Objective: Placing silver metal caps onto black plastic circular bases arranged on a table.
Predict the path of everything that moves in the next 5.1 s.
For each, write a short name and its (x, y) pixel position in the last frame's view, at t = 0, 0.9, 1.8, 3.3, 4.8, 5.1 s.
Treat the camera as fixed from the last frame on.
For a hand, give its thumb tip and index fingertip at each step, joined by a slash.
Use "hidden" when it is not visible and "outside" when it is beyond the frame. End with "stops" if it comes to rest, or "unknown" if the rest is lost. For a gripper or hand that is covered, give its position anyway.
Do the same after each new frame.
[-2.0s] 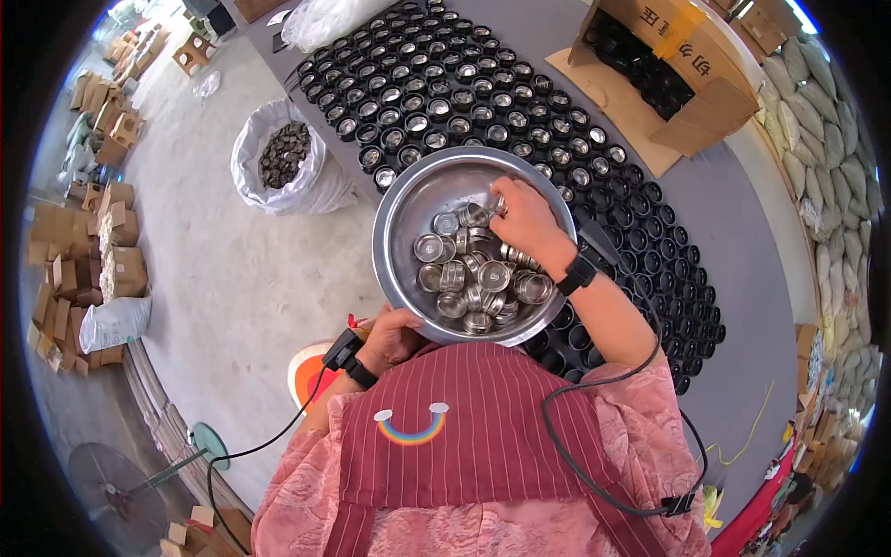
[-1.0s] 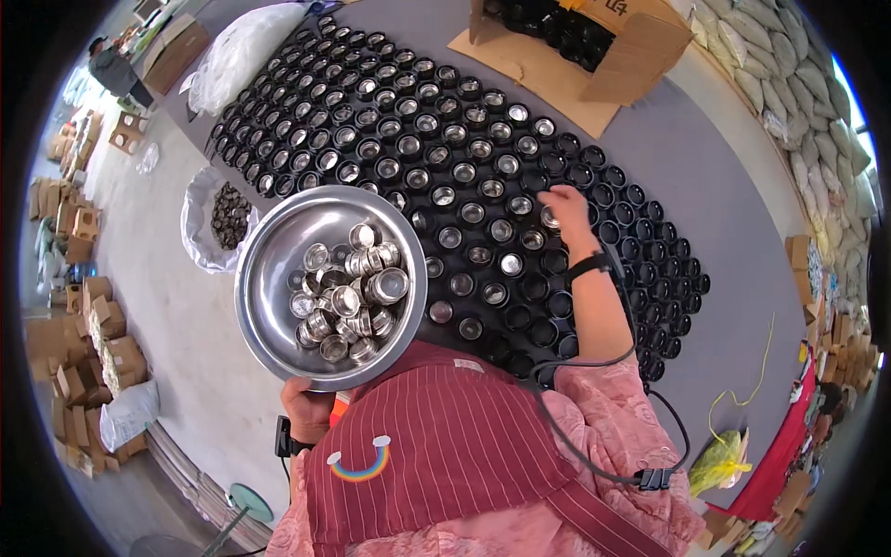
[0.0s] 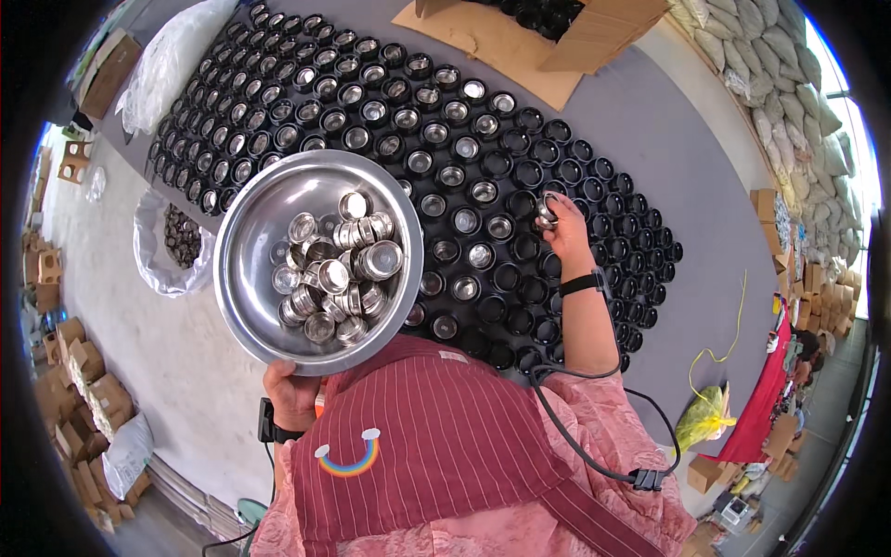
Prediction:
stainless steel bowl: (317, 262) (316, 259) (313, 254) (307, 254) (360, 248) (384, 242)
handful of silver metal caps: (546, 214) (535, 205) (554, 165) hidden hidden hidden
left hand: (290, 365)/(298, 323) (288, 357)/(293, 319) (284, 353)/(288, 315) (282, 353)/(288, 315) (338, 337)/(340, 294) (349, 327)/(357, 290)
right hand: (551, 198)/(547, 196) (534, 204)/(542, 211) (548, 160)/(550, 159) (534, 208)/(535, 205) (422, 278)/(411, 248) (435, 275)/(425, 246)

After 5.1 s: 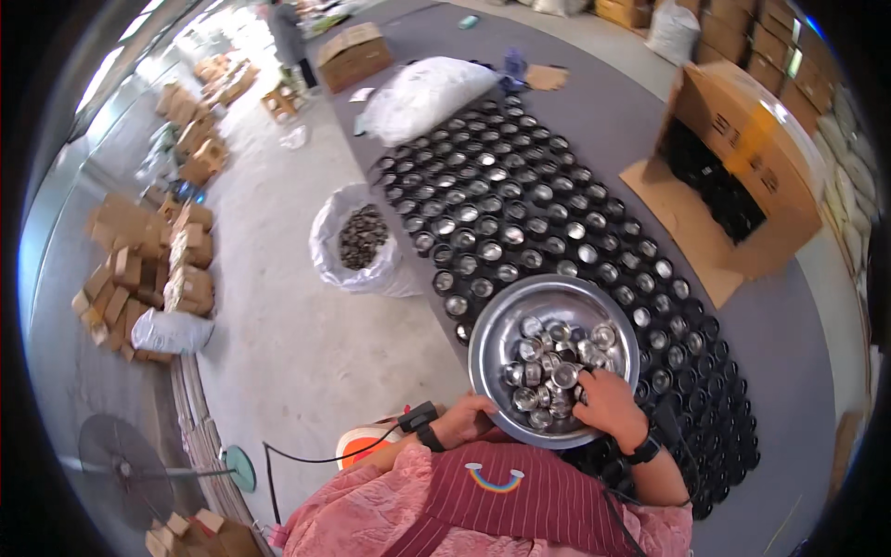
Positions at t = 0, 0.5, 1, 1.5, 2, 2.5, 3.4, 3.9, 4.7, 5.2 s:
stainless steel bowl: (554, 361) (535, 347) (525, 338) (524, 336) (518, 349) (531, 360) (544, 369) (552, 374) (574, 385) (535, 389)
handful of silver metal caps: (581, 391) (694, 339) (716, 323) (722, 330) (728, 356) (732, 367) (725, 361) (709, 349) hidden hidden
left hand: (494, 409)/(512, 385) (473, 395)/(487, 372) (463, 388)/(479, 369) (460, 387)/(477, 369) (453, 405)/(473, 382) (467, 417)/(485, 395) unknown
right hand: (578, 403)/(581, 378) (683, 340)/(696, 332) (706, 317)/(723, 319) (716, 322)/(731, 322) (742, 336)/(737, 343) (747, 343)/(740, 352) (733, 347)/(730, 357) (711, 344)/(710, 344) (615, 397)/(609, 366) (579, 395)/(566, 378)

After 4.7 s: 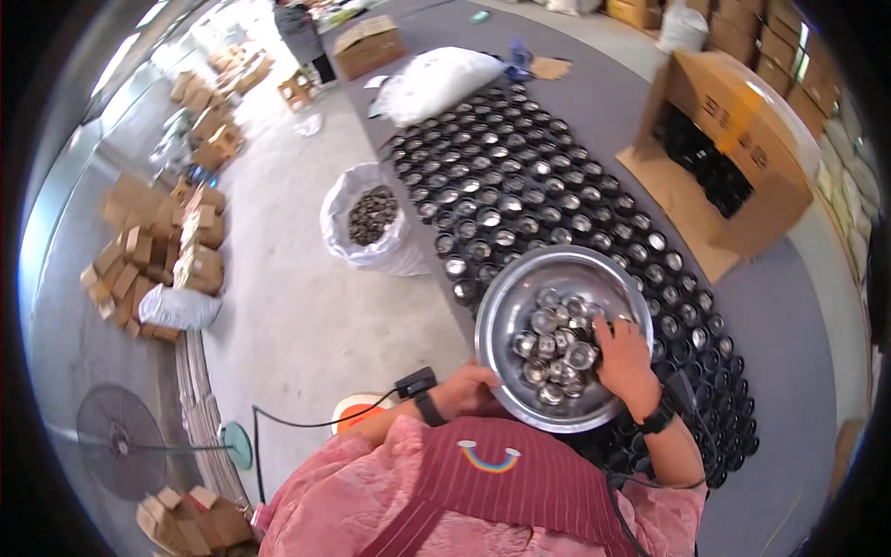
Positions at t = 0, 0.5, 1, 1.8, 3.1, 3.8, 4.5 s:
stainless steel bowl: (564, 338) (525, 337) (513, 340) (549, 346) (560, 347) (549, 344) (536, 344)
handful of silver metal caps: hidden (571, 329) (582, 345) (709, 371) (721, 383) (711, 397) (706, 371)
left hand: (498, 382)/(521, 359) (463, 378)/(491, 354) (447, 379)/(482, 359) (470, 386)/(494, 368) (483, 390)/(504, 372) (472, 391)/(496, 371) (460, 391)/(482, 370)
right hand: (606, 356)/(599, 322) (570, 352)/(557, 332) (591, 336)/(584, 311) (702, 372)/(715, 368) (715, 381)/(729, 380) (702, 394)/(715, 389) (701, 365)/(706, 364)

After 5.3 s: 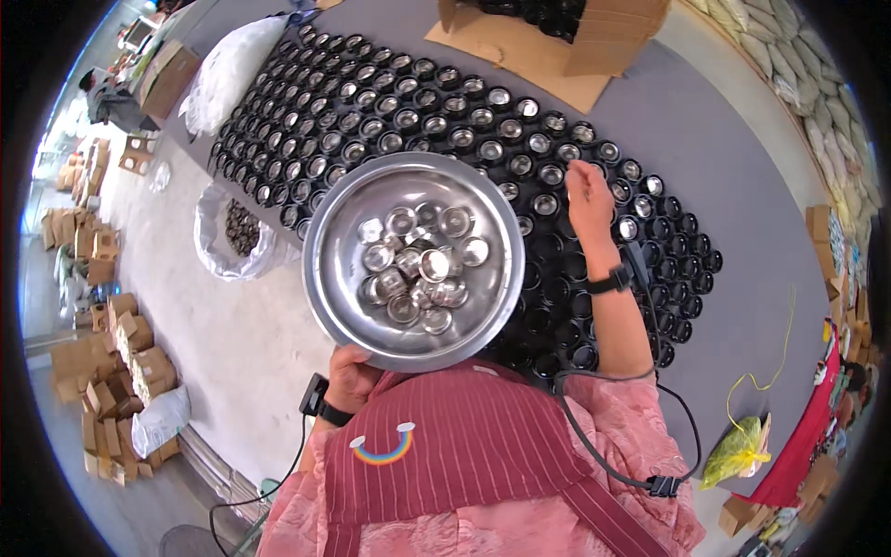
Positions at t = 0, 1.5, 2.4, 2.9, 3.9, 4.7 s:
stainless steel bowl: (414, 262) (380, 291) (366, 275) (347, 289) (353, 281) (369, 283)
handful of silver metal caps: hidden (387, 252) (620, 256) (593, 223) (647, 252) (623, 274)
left hand: (364, 352)/(376, 316) (334, 358)/(364, 316) (317, 357)/(333, 320) (308, 375)/(318, 339) (313, 367)/(324, 332) (321, 367)/(335, 330)
right hand: (567, 177)/(570, 165) (381, 270)/(379, 234) (608, 258)/(621, 245) (580, 229)/(596, 211) (633, 245)/(646, 243) (618, 266)/(628, 270)

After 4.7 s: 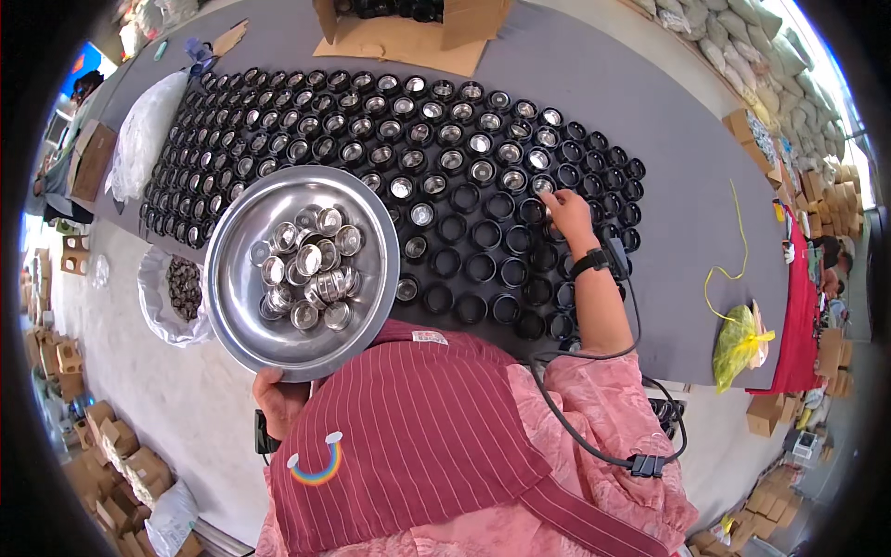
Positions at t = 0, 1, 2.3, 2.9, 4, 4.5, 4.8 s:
stainless steel bowl: (302, 273) (304, 281) (346, 258) (276, 296) (289, 298) (298, 292) (297, 292)
handful of silver metal caps: hidden hidden (391, 213) (493, 198) (510, 219) (539, 225) (566, 234)
left hand: (276, 370)/(282, 333) (287, 378)/(298, 336) (316, 350)/(325, 312) (266, 389)/(265, 352) (276, 391)/(279, 353) stops
right hand: (541, 196)/(552, 200) (470, 178)/(474, 165) (384, 239)/(372, 212) (487, 208)/(488, 186) (491, 220)/(505, 210) (525, 220)/(539, 216) (572, 217)/(564, 225)

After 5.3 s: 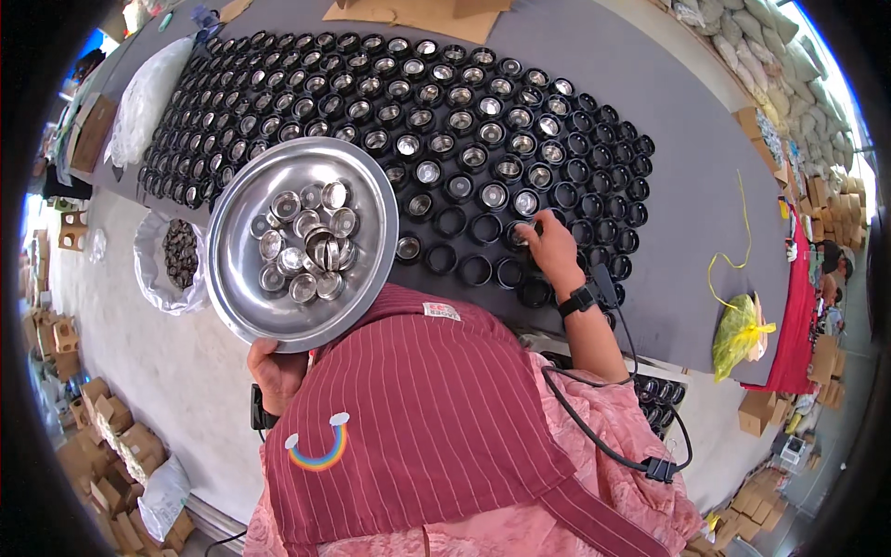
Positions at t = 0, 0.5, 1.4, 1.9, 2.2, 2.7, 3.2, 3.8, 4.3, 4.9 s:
stainless steel bowl: (301, 244) (295, 253) (277, 243) (263, 269) (254, 273) (272, 274) (333, 253) (319, 258) (253, 269) (254, 277)
handful of silver metal caps: (530, 230) (489, 228) hidden hidden hidden hidden hidden hidden hidden hidden
handful of silver metal caps: hidden hidden (306, 267) (301, 280) (298, 289) (320, 253) (386, 234) (490, 234) (510, 253) (493, 256)
left hand: (272, 341)/(276, 304) (270, 351)/(272, 311) (258, 345)/(262, 302) (256, 348)/(261, 300) (253, 350)/(257, 308) (260, 353)/(273, 306) (297, 335)/(310, 297) (280, 343)/(303, 301) (234, 359)/(236, 319) (238, 363)/(238, 325)
right hand: (520, 227)/(539, 219) (492, 219)/(505, 210) (331, 279)/(292, 241) (317, 289)/(291, 272) (315, 294)/(297, 275) (316, 265)/(309, 242) (386, 199)/(375, 197) (506, 210)/(502, 195) (515, 231)/(520, 220) (492, 232)/(501, 224)

